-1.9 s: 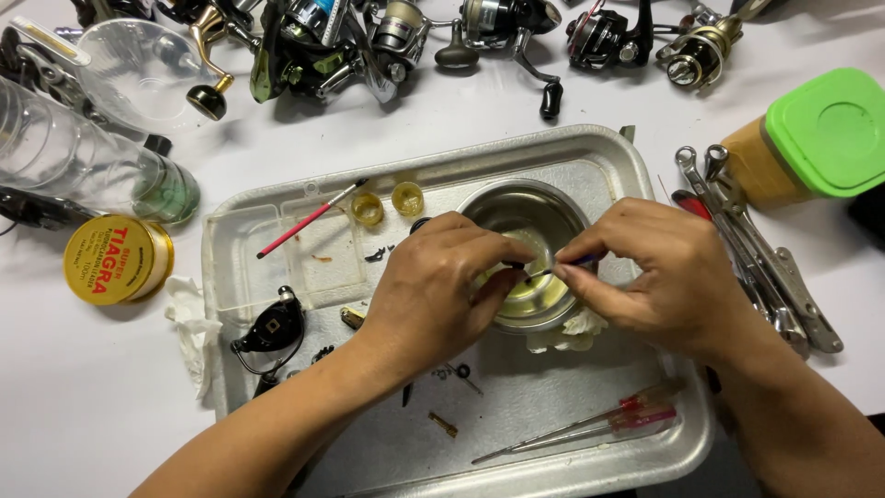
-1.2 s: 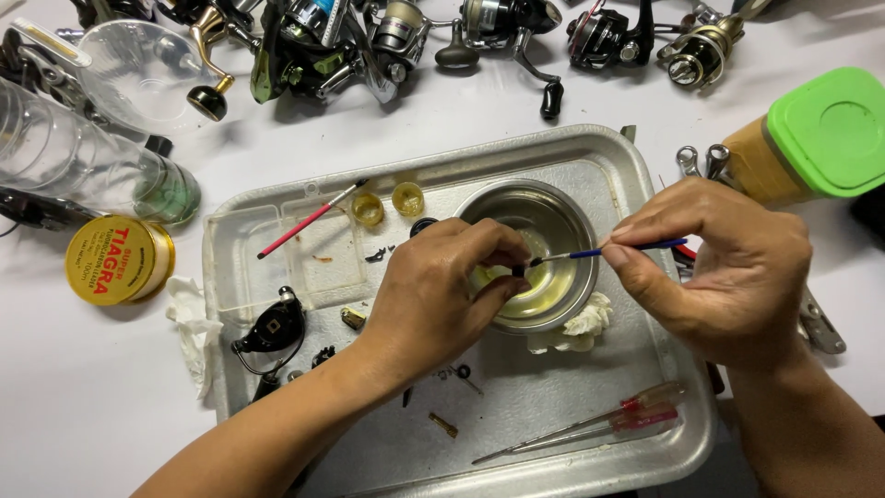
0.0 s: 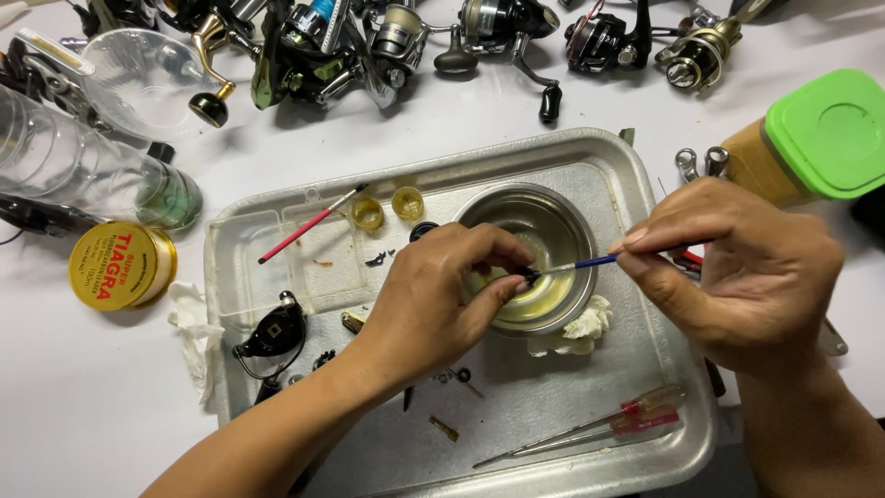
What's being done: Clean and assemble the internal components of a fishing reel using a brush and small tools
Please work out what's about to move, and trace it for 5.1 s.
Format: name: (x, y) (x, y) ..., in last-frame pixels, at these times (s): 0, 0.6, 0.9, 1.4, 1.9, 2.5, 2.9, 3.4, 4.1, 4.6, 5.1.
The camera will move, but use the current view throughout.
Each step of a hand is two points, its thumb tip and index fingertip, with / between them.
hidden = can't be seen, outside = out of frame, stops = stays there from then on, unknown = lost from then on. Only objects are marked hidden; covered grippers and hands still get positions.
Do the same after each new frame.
blue-handled small brush: (608, 259) (604, 272) (585, 264) (611, 267) (611, 262) (606, 258) (589, 255) (604, 277) (591, 258) (509, 236) (509, 236)
crumpled yellow-stained tissue: (579, 329) (579, 329) (579, 329) (579, 329) (579, 329) (579, 329) (579, 329) (579, 329) (579, 329) (579, 329) (578, 362)
left hand: (523, 284)/(526, 263) (530, 287)/(522, 272) (513, 274)/(521, 263) (534, 298)/(507, 284) (525, 295)/(522, 267) (509, 284)/(513, 270) (509, 285)/(525, 262) (520, 292)/(527, 268) (519, 288)/(515, 267) (528, 285)/(530, 259) (534, 292)/(540, 268)
right hand: (620, 254)/(638, 242) (601, 273)/(609, 258) (568, 266)/(571, 252) (627, 252)/(644, 244) (615, 258)/(628, 247) (598, 250)/(600, 241) (580, 252)/(576, 238) (600, 272)/(605, 265) (588, 258)/(588, 246) (596, 279)/(628, 252) (612, 353)/(616, 341)

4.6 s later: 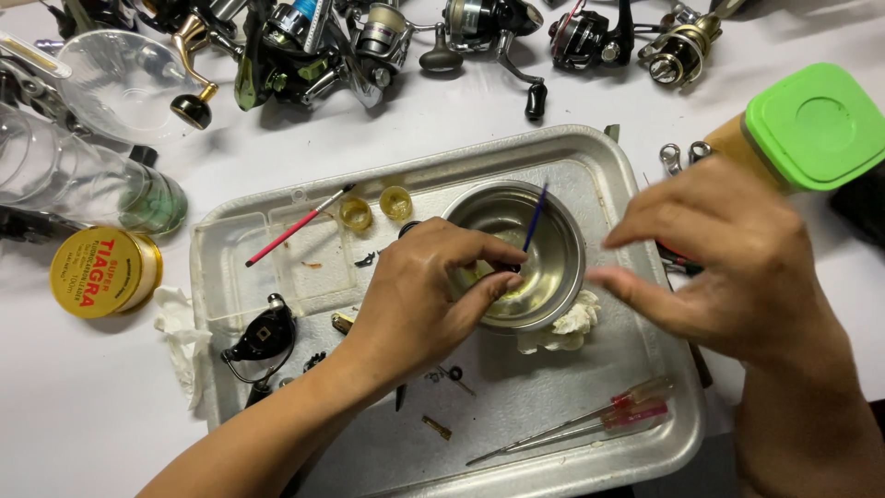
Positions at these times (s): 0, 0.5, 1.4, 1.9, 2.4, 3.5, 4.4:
crumpled yellow-stained tissue: (567, 324) (569, 358) (513, 300) (500, 253) (508, 242) (511, 254) (514, 266)
left hand: (518, 283)/(519, 257) (524, 290)/(529, 266) (513, 280)/(540, 293) (525, 260)/(513, 250) (520, 246)/(514, 239) (533, 252)/(510, 264) (539, 275)/(533, 269)
right hand: (584, 275)/(615, 248) (602, 349)/(606, 336) (540, 285)/(537, 267) (560, 252)/(553, 212) (569, 164)/(547, 134) (568, 175)/(550, 143) (563, 252)/(540, 246)

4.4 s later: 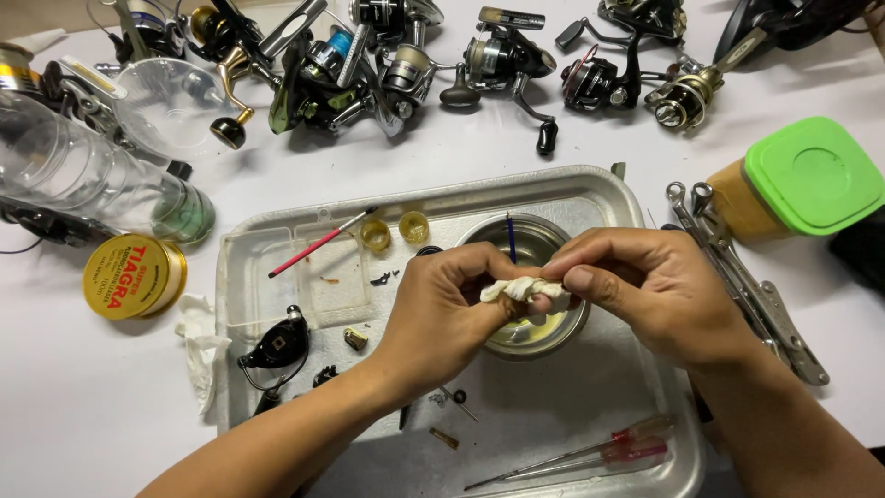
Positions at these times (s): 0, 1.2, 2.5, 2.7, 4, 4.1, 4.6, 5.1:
small dark bearing: hidden (549, 294) hidden hidden (547, 276) (545, 277) (543, 279) hidden
crumpled yellow-stained tissue: (523, 290) (522, 281) (520, 275) (520, 280) (518, 278) (516, 279) (516, 280) (501, 258)
left hand: (546, 299)/(541, 293) (524, 284)/(518, 268) (518, 278)/(494, 267) (512, 280)/(499, 283) (522, 277)/(503, 263) (522, 280)/(503, 264) (517, 278)/(499, 269) (491, 259)/(469, 243)
right hand: (570, 279)/(548, 272) (540, 308)/(557, 288) (532, 285)/(546, 275) (530, 297)/(546, 283) (552, 280)/(546, 257) (552, 283)/(545, 260) (540, 284)/(540, 267) (565, 305)/(577, 278)

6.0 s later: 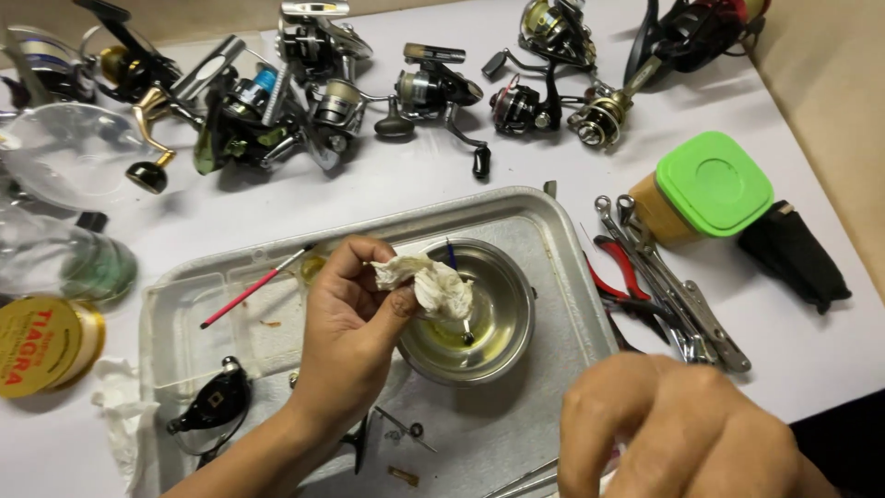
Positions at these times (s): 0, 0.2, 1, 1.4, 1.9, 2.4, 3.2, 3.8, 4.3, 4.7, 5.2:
crumpled yellow-stained tissue: (429, 284) (431, 286) (372, 265) (303, 248) (273, 221) (347, 256) (540, 430) (542, 411) (514, 424) stops
left hand: (415, 290)/(393, 271) (421, 292)/(398, 274) (376, 278)/(367, 244) (326, 268)/(292, 233) (267, 234)/(247, 194) (349, 265)/(327, 247) (393, 330)/(374, 317) (343, 381)/(352, 367) (361, 380)/(373, 367) (367, 383)/(370, 369) (396, 408)/(356, 390)
right hand: outside (628, 491)/outside (502, 272)/(505, 258) (462, 316)/(461, 304) (360, 347)/(365, 353) (446, 315)/(457, 260) (575, 434)/(551, 419) (562, 434)/(558, 403) (471, 460)/(464, 453) (431, 435)/(446, 446) (466, 442)/(463, 431)

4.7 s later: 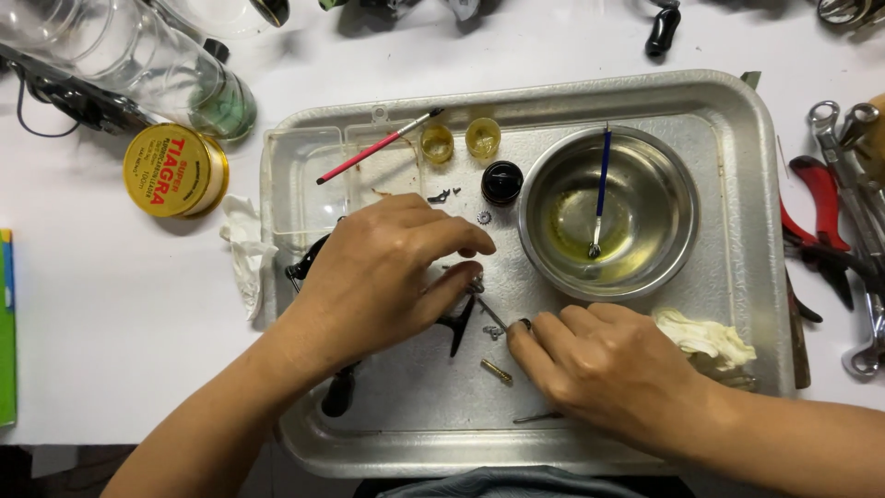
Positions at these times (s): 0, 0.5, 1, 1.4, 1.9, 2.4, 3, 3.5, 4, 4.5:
silver drive gear with shaft: (476, 285) (476, 285) (476, 285) (467, 280) (533, 348) (552, 351) (563, 337) stops
left hand: (475, 268)/(482, 254) (493, 303)/(457, 275) (477, 292)/(450, 280) (478, 296)/(462, 273) (539, 375)/(526, 304) (569, 376)/(553, 318) (561, 357)/(557, 307) stops
right hand: (530, 336)/(542, 350) (576, 352)/(573, 340) (585, 344)/(582, 332) (594, 346)/(590, 327) (571, 365)/(580, 338) (568, 357)/(573, 335) (571, 344)/(582, 327) stops

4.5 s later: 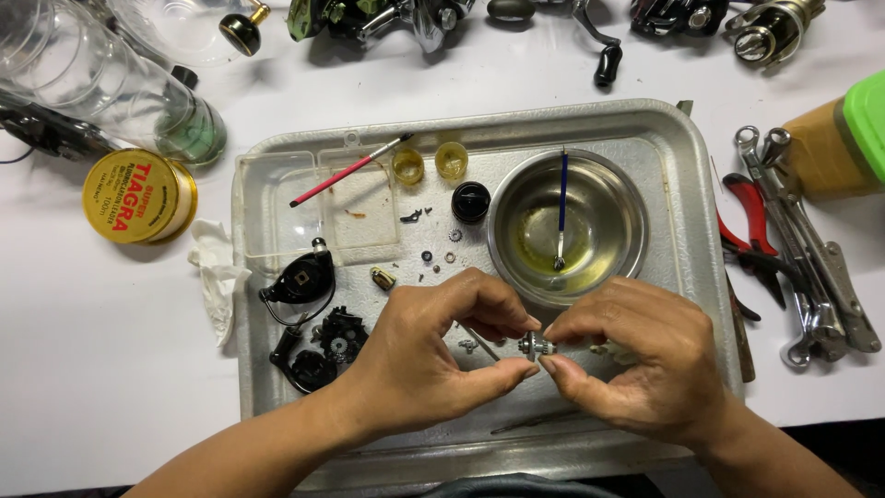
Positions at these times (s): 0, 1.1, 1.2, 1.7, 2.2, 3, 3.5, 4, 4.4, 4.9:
silver drive gear with shaft: (535, 346) (537, 337) (537, 333) (539, 333) (540, 333) (536, 331) (534, 331) (530, 332) (525, 335) (522, 334)
left hand: (533, 365)/(522, 323) (536, 357)/(523, 312) (535, 357)/(513, 308) (533, 355)/(504, 300) (536, 357)/(505, 304) (538, 353)/(505, 311) (530, 352)/(503, 315) (529, 352)/(515, 312) (526, 349)/(516, 313) (512, 343)/(530, 306)
right hand: (540, 354)/(552, 339) (539, 352)/(557, 328) (542, 350)/(561, 323) (558, 343)/(571, 330) (554, 339)/(565, 332) (555, 339)/(564, 333) (552, 336)/(565, 326) (551, 346)/(561, 325) (544, 344)/(557, 328) (536, 334)/(542, 320)

